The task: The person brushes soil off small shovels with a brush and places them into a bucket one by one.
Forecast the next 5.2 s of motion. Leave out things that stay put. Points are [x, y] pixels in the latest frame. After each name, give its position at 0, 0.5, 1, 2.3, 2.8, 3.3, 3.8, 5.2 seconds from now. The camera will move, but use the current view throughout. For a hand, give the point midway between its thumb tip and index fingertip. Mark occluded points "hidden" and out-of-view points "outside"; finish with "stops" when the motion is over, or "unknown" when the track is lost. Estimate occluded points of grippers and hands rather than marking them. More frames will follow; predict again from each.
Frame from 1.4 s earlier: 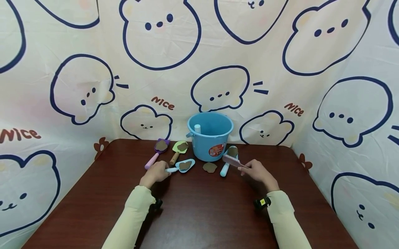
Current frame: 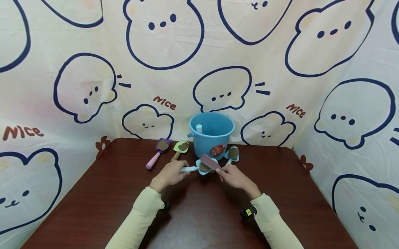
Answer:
pink scrubbing brush: [214, 165] [209, 169] [207, 169] [209, 167] [210, 166] [211, 165] [216, 161] [206, 170]
light blue pointed shovel: [198, 167] [198, 167] [196, 167] [194, 165] stops
left hand: [185, 171] [186, 170] [185, 170] [182, 169] [181, 169] [180, 169] [177, 169] [180, 170]
right hand: [216, 176] [209, 178] [208, 179] [211, 177] [212, 176] [213, 175] [217, 172] [207, 179]

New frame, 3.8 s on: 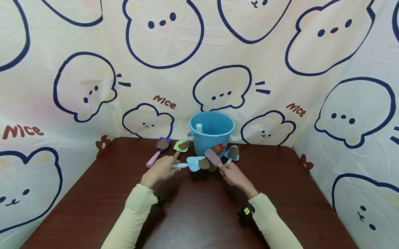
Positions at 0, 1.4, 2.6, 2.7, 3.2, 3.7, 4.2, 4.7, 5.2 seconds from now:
pink scrubbing brush: [216, 160] [206, 169] [215, 163] [216, 162] [215, 160] [206, 166] [203, 169] [205, 168] [210, 165]
right hand: [217, 171] [207, 179] [215, 173] [217, 172] [215, 172] [207, 176] [204, 179] [206, 178] [211, 174]

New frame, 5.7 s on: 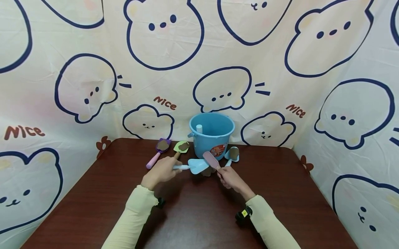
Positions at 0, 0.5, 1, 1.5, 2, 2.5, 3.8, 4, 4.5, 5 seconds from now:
pink scrubbing brush: [214, 163] [216, 163] [213, 169] [205, 172] [207, 172] [207, 174] [216, 170] [219, 169] [222, 166] [219, 169]
light blue pointed shovel: [191, 167] [189, 164] [189, 161] [193, 163] [197, 165] [200, 167] [199, 168] [198, 168] stops
left hand: [178, 169] [175, 169] [176, 167] [180, 167] [185, 170] [187, 173] [186, 175] [185, 174] [182, 171] [183, 171]
right hand: [215, 173] [217, 173] [213, 178] [209, 179] [212, 176] [213, 177] [219, 174] [221, 173] [224, 171] [221, 174]

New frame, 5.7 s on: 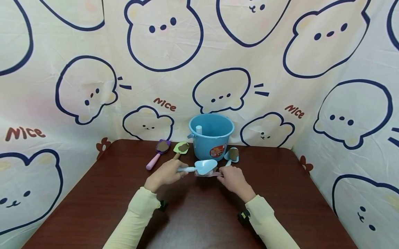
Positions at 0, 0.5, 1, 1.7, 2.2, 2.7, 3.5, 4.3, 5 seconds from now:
pink scrubbing brush: [211, 174] [217, 170] [223, 166] [220, 170] [208, 176] [210, 173] [221, 166] [224, 163] [232, 159]
right hand: [215, 178] [220, 174] [224, 171] [223, 174] [213, 179] [215, 176] [222, 170] [228, 168] [237, 167]

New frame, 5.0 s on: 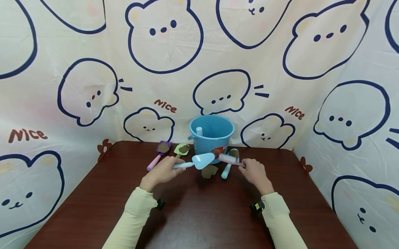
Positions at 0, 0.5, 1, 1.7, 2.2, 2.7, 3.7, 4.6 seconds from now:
pink scrubbing brush: [232, 160] [237, 161] [240, 159] [244, 161] [245, 163] stops
light blue pointed shovel: [195, 163] [196, 154] [200, 145] [205, 136] [207, 132] [206, 132] [203, 126] [218, 132]
left hand: [182, 169] [183, 161] [188, 152] [194, 141] [196, 136] [198, 132] [200, 130] [200, 128]
right hand: [237, 168] [242, 168] [245, 168] [249, 170] [249, 172] stops

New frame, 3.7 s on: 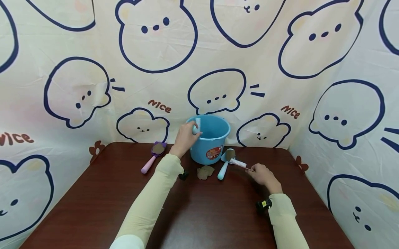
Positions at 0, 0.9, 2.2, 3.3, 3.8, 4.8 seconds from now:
pink scrubbing brush: [241, 165] [242, 164] [247, 164] [249, 164] [248, 163] [232, 163]
light blue pointed shovel: [198, 127] [213, 132] stops
light blue shovel with teal blade: [226, 163] [226, 163] [227, 162] [226, 165] [222, 166] [207, 167]
left hand: [196, 131] [195, 128] [221, 172] [215, 173] [210, 173] [194, 172]
right hand: [245, 175] [246, 175] [251, 174] [253, 174] [252, 174] [237, 172]

